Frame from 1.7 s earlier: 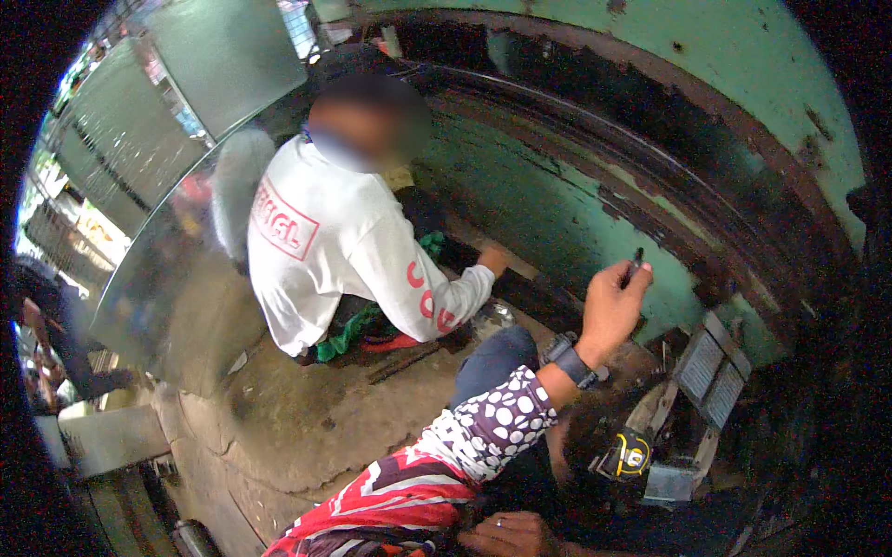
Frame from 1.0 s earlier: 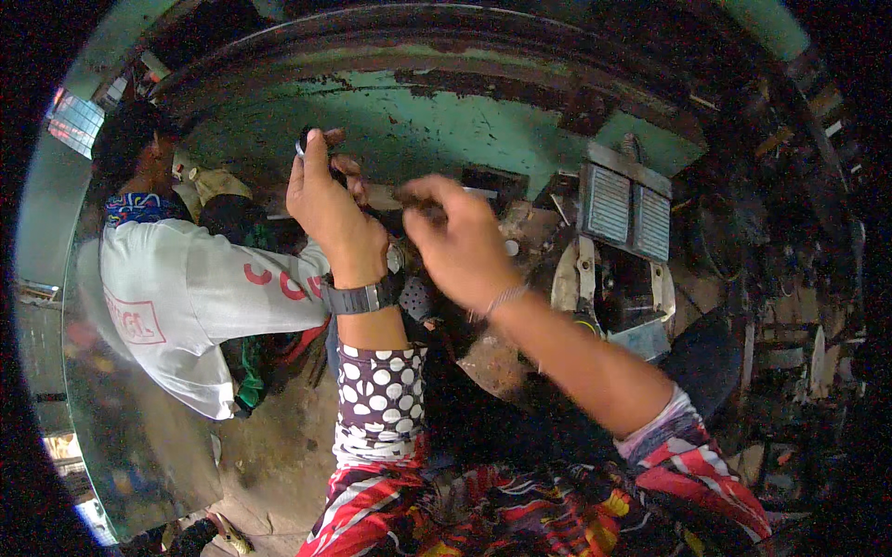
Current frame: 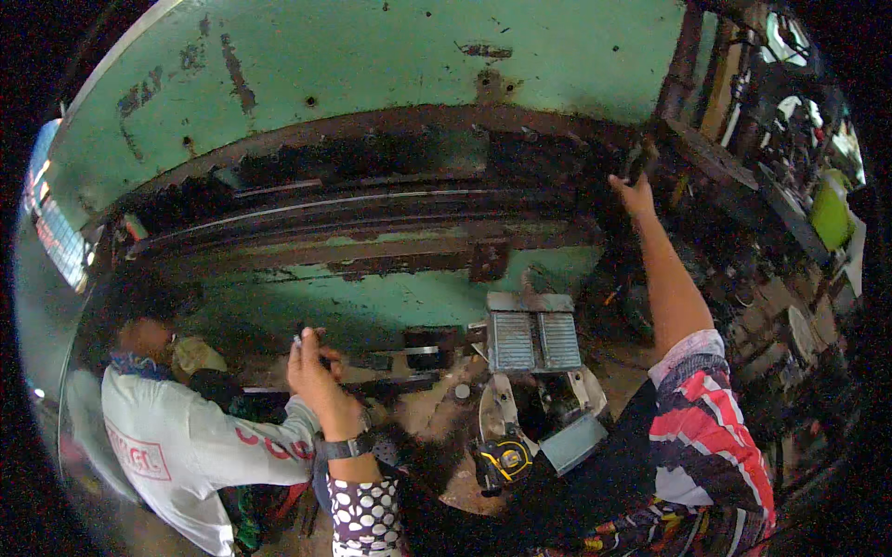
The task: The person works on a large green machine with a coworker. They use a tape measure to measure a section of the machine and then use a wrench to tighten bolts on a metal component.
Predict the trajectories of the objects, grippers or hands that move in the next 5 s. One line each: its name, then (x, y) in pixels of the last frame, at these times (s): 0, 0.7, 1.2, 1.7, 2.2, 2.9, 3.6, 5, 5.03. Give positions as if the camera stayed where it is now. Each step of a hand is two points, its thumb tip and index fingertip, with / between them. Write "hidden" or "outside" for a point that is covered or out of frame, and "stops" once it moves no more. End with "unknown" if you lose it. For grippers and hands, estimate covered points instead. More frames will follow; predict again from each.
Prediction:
black hex key wrench: (300, 337) (460, 325) (441, 159) (403, 159) (381, 144) (398, 111) (485, 253) (497, 319) (496, 319)
small metal die block: (638, 159) (688, 162) (618, 62) stops
dark steel press blade segment: (546, 159) (546, 159) (546, 159) (503, 154) (475, 151) (501, 125) (464, 109) (405, 111) (403, 113)
left hand: (306, 328)/(321, 331) (472, 325)/(454, 334) (459, 154)/(444, 164) (421, 155)/(404, 154) (401, 137)/(390, 139) (420, 103)/(413, 109) (508, 256)/(481, 251) (571, 328)/(560, 253) (572, 333)/(558, 255)
right hand: (614, 174)/(630, 164) (611, 153)/(621, 141) (610, 140)/(620, 132) (572, 131)/(591, 131) (549, 135)/(564, 133) (566, 120)/(582, 115) (518, 94)/(549, 92) (472, 90)/(497, 87) (473, 92)/(500, 89)

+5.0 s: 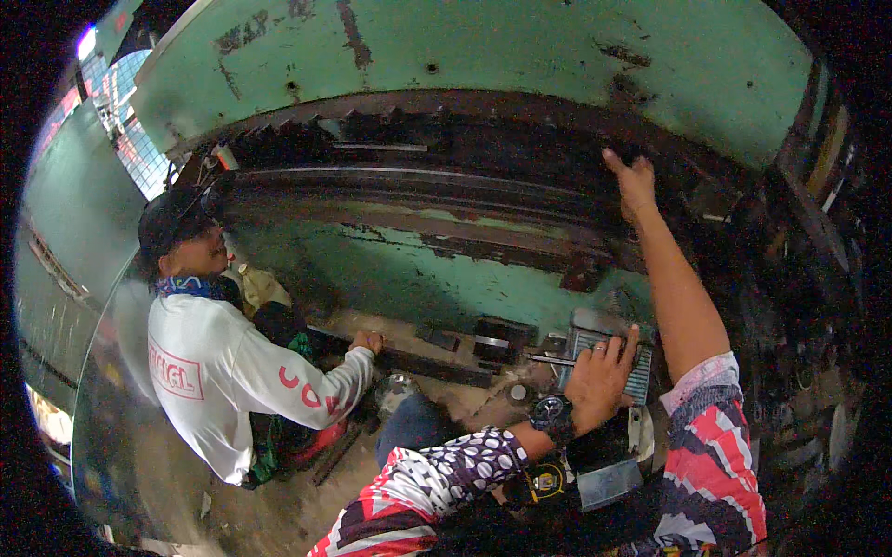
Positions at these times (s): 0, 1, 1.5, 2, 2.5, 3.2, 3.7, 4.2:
black hex key wrench: (559, 361) (553, 363) (487, 354) (477, 357) (485, 356) (492, 357) (484, 387) (592, 371)
dark steel press blade segment: (535, 150) (537, 157) (517, 147) (507, 136) (492, 134) (477, 132) (460, 150) (474, 150)
left hand: (616, 395)/(630, 324) (619, 396)/(623, 329) (573, 348)/(550, 304) (563, 336)/(537, 293) (570, 336)/(545, 292) (579, 340)/(555, 299) (585, 387)/(569, 347) (655, 405)/(659, 376)
right hand: (601, 152)/(625, 154) (602, 162)/(625, 156) (586, 148)/(610, 144) (571, 134)/(602, 135) (555, 126)/(591, 129) (543, 122)/(566, 130) (499, 131)/(532, 126) (521, 149)/(536, 145)

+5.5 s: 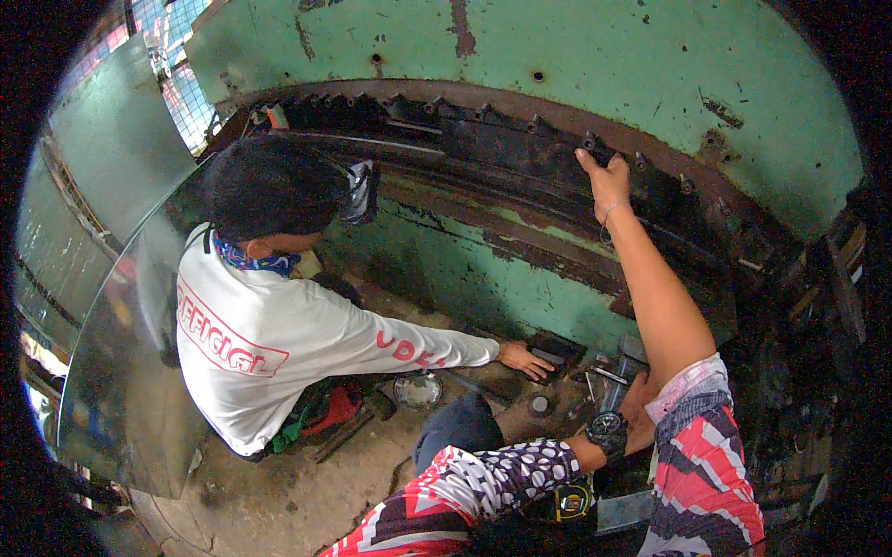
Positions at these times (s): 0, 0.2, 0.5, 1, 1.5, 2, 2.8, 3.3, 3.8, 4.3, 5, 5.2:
black hex key wrench: (612, 376) (614, 377) (609, 378) (604, 381) (608, 383) (594, 377) (605, 309) (729, 329) (732, 372) (746, 378) (619, 321) (575, 293)
dark steel press blade segment: (530, 153) (533, 152) (529, 155) (523, 157) (534, 163) (536, 158) (552, 146) (521, 164) (522, 162) (510, 158) (588, 185) (588, 185)
left hand: (675, 413)/(682, 385) (674, 413)/(682, 384) (675, 414)/(684, 385) (665, 418)/(669, 394) (654, 419)/(661, 403) (641, 408)/(642, 394) (596, 329)/(591, 319) (517, 146)/(484, 146) (466, 120)/(438, 135) (421, 111)/(407, 122) (589, 281)/(587, 282) (576, 278)/(581, 278)
right hand: (576, 152)/(603, 154) (574, 150)/(600, 152) (574, 154)/(593, 155) (579, 162)/(599, 160) (581, 182)/(605, 170) (583, 175)/(602, 167) (593, 187)/(614, 176) (720, 343)/(695, 349) (719, 388)/(706, 390) (732, 393)/(716, 396) (619, 324)/(617, 295) (605, 322)/(604, 288)

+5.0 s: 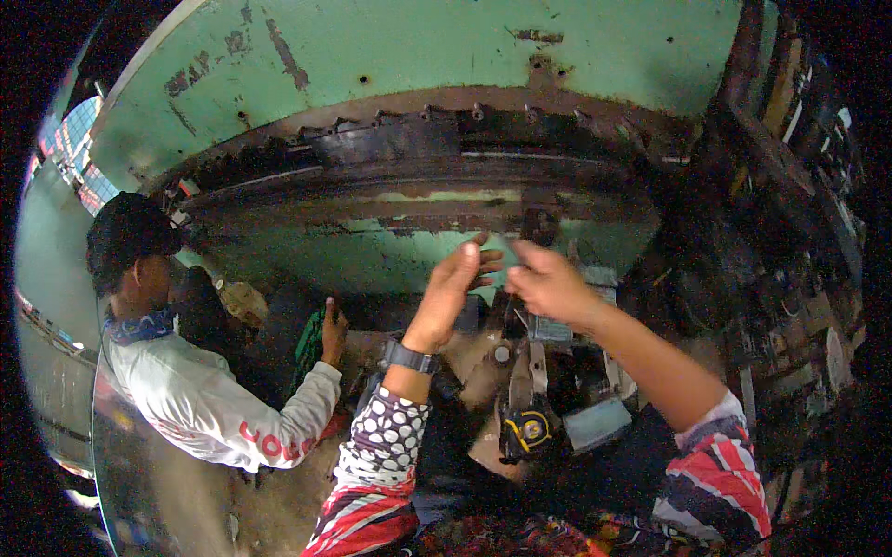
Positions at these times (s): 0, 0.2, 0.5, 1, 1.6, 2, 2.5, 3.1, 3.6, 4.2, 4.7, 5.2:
black hex key wrench: (510, 265) (452, 253) (447, 257) (332, 200) (295, 166) (318, 199) (298, 145) (291, 138) (341, 167) (437, 227) (495, 252) (493, 251)
dark steel press blade segment: (383, 143) (383, 143) (383, 143) (383, 143) (364, 166) (370, 152) (356, 123) (295, 143) stops
left hand: (456, 236)/(467, 235) (446, 237)/(456, 234) (455, 257)/(460, 262) (340, 188)/(347, 191) (307, 154)/(311, 157) (318, 186)/(318, 180) (308, 138)/(309, 137) (304, 128)/(289, 143) (388, 198)/(396, 215) (454, 226)/(451, 243) (519, 263)/(496, 258) (514, 259)/(495, 263)
right hand: (508, 268)/(501, 237) (496, 271)/(483, 236) (560, 325)/(540, 251) (509, 234)/(516, 179) (439, 136)/(453, 129) (433, 127)/(450, 120) (421, 108)/(447, 102) (488, 171)/(485, 128) (630, 260)/(634, 220) (608, 239)/(614, 199) (563, 301)/(556, 211) (562, 304)/(549, 217)

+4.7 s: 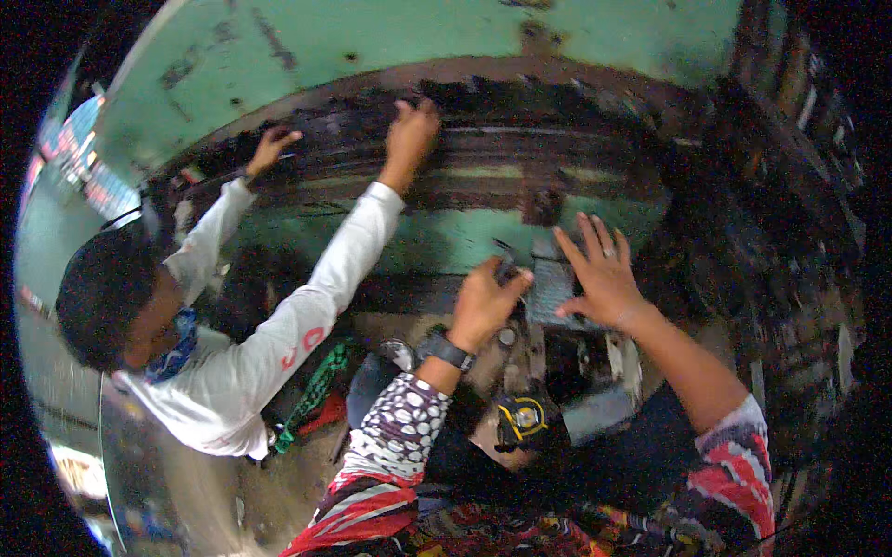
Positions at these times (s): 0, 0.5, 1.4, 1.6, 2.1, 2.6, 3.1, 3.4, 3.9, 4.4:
right hand: (562, 311)/(559, 231) (562, 314)/(554, 234) (559, 318)/(554, 250) (558, 318)/(552, 250) (558, 314)/(553, 249) (559, 316)/(559, 253) stops

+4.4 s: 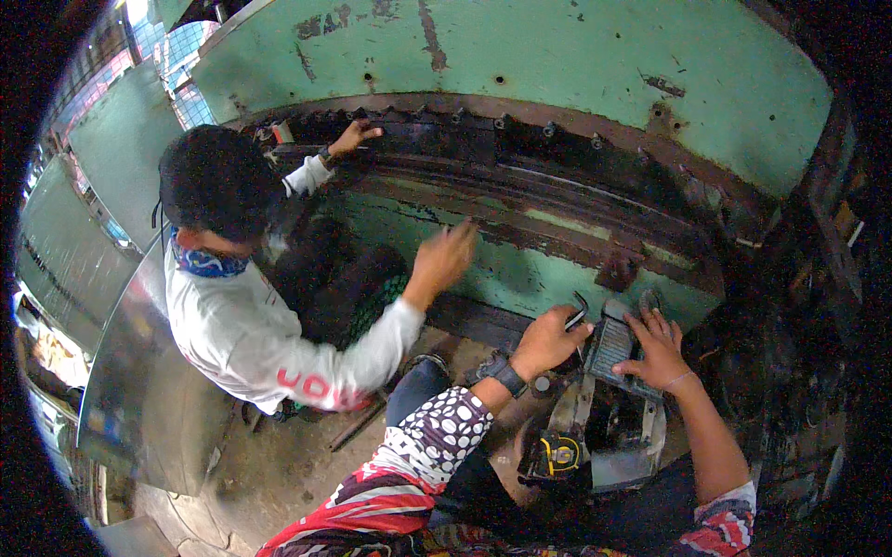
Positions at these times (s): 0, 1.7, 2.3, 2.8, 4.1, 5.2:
black hex key wrench: (576, 316) (574, 324) (578, 318) (576, 319) (576, 322) (570, 353)
left hand: (589, 330)/(573, 322) (582, 334)/(574, 324) (584, 330)/(576, 321) (585, 330)/(576, 320) (584, 331)/(576, 322) (554, 371)/(550, 365)

